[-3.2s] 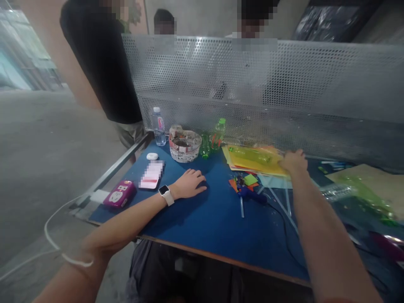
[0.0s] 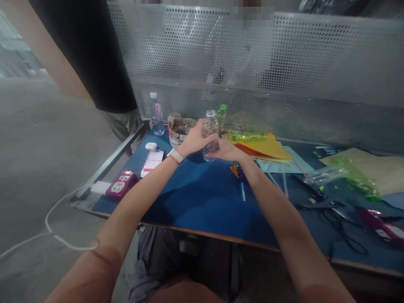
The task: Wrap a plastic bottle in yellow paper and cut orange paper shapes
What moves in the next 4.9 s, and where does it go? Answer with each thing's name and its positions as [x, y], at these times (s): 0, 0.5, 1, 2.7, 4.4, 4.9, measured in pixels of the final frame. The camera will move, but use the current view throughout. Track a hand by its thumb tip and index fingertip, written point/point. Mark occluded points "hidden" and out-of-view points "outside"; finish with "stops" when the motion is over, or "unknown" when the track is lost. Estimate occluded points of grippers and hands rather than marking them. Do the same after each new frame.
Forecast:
clear plastic bottle with white cap: [210, 136] [207, 142] [207, 142] [202, 136] [223, 129] [221, 130]
yellow paper sheet: [262, 146] [256, 144] [254, 147] hidden [312, 100] [292, 106]
left hand: [217, 135]/[210, 122] [214, 142]/[209, 130] [215, 142]/[209, 130] [208, 136]/[203, 124] [222, 127]/[220, 114] unknown
right hand: [205, 156]/[206, 146] [241, 151]/[243, 149] [249, 148]/[250, 144] unknown

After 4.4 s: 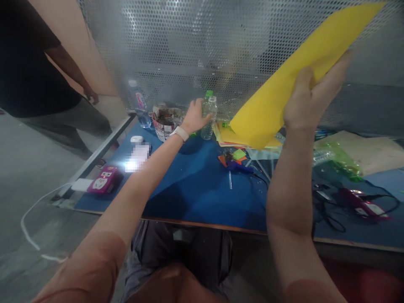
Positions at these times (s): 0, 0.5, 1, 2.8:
clear plastic bottle with white cap: [209, 118] [198, 117] stops
yellow paper sheet: [297, 80] [275, 87] [244, 106] [190, 157]
right hand: [303, 75]/[334, 42] [292, 77]/[321, 43] [272, 116]/[282, 75] [212, 145]/[216, 144]

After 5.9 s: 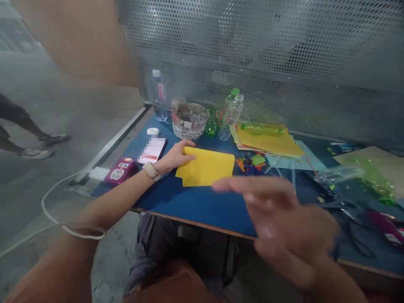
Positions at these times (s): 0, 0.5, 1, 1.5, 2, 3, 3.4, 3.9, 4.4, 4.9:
yellow paper sheet: [206, 167] [206, 162] [206, 163] [213, 157] [212, 156] [211, 145] stops
left hand: [196, 157]/[194, 147] [195, 151]/[193, 139] [196, 149]/[193, 138] [195, 148]/[191, 140] [192, 150]/[189, 137] [195, 146]/[195, 146] stops

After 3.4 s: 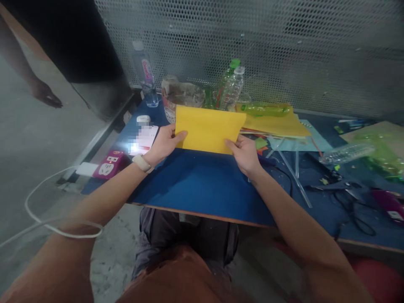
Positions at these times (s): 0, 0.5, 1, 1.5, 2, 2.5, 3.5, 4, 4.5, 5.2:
yellow paper sheet: [208, 130] [208, 130] [209, 130] [209, 130] [209, 130] [209, 131] [201, 177] [194, 181] [193, 182] [197, 199]
left hand: [189, 132]/[190, 131] [188, 133]/[190, 131] [189, 132]/[190, 131] [190, 133]/[190, 131] [191, 133]/[190, 131] [190, 133]/[190, 131] [197, 145]/[195, 149] [203, 154]/[194, 157] [204, 151]/[195, 156] [213, 164]/[199, 167]
right hand: [221, 140]/[221, 134] [223, 139]/[221, 136] [222, 139]/[221, 135] [223, 139]/[222, 137] [222, 138]/[221, 137] [222, 138]/[220, 137] [217, 167]/[217, 166] [211, 173]/[209, 170] [210, 171]/[210, 171] [201, 159]/[206, 161]

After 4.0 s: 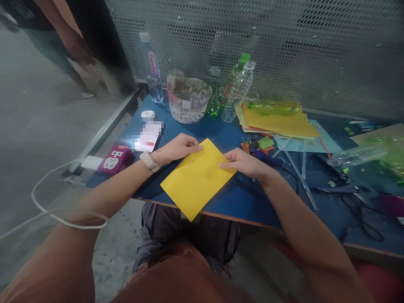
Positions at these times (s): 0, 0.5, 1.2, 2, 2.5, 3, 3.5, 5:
yellow paper sheet: [198, 178] [197, 179] [201, 197] [218, 163] [213, 152] [220, 141] [215, 122] [210, 131]
left hand: [208, 152]/[199, 154] [210, 149]/[199, 153] [219, 161]/[204, 164] [205, 144]/[190, 149] [195, 131]/[186, 138] [203, 143]/[199, 143] [197, 130]/[195, 133] [184, 114]/[184, 127]
right hand: [216, 171]/[214, 168] [215, 169]/[215, 169] [207, 157]/[211, 158] [235, 136]/[239, 138] [241, 131]/[240, 136] [254, 124]/[250, 130] [234, 134]/[232, 138] [228, 141]/[231, 146]

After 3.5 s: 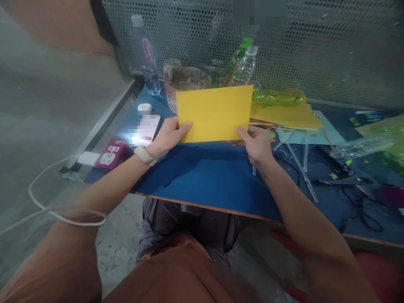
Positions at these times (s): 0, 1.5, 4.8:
yellow paper sheet: [214, 114] [209, 124] [214, 131]
left hand: [195, 122]/[193, 126] [181, 106]/[182, 120] [234, 175]/[235, 184]
right hand: [234, 126]/[232, 131] [228, 133]/[231, 139] [220, 144]/[222, 144]

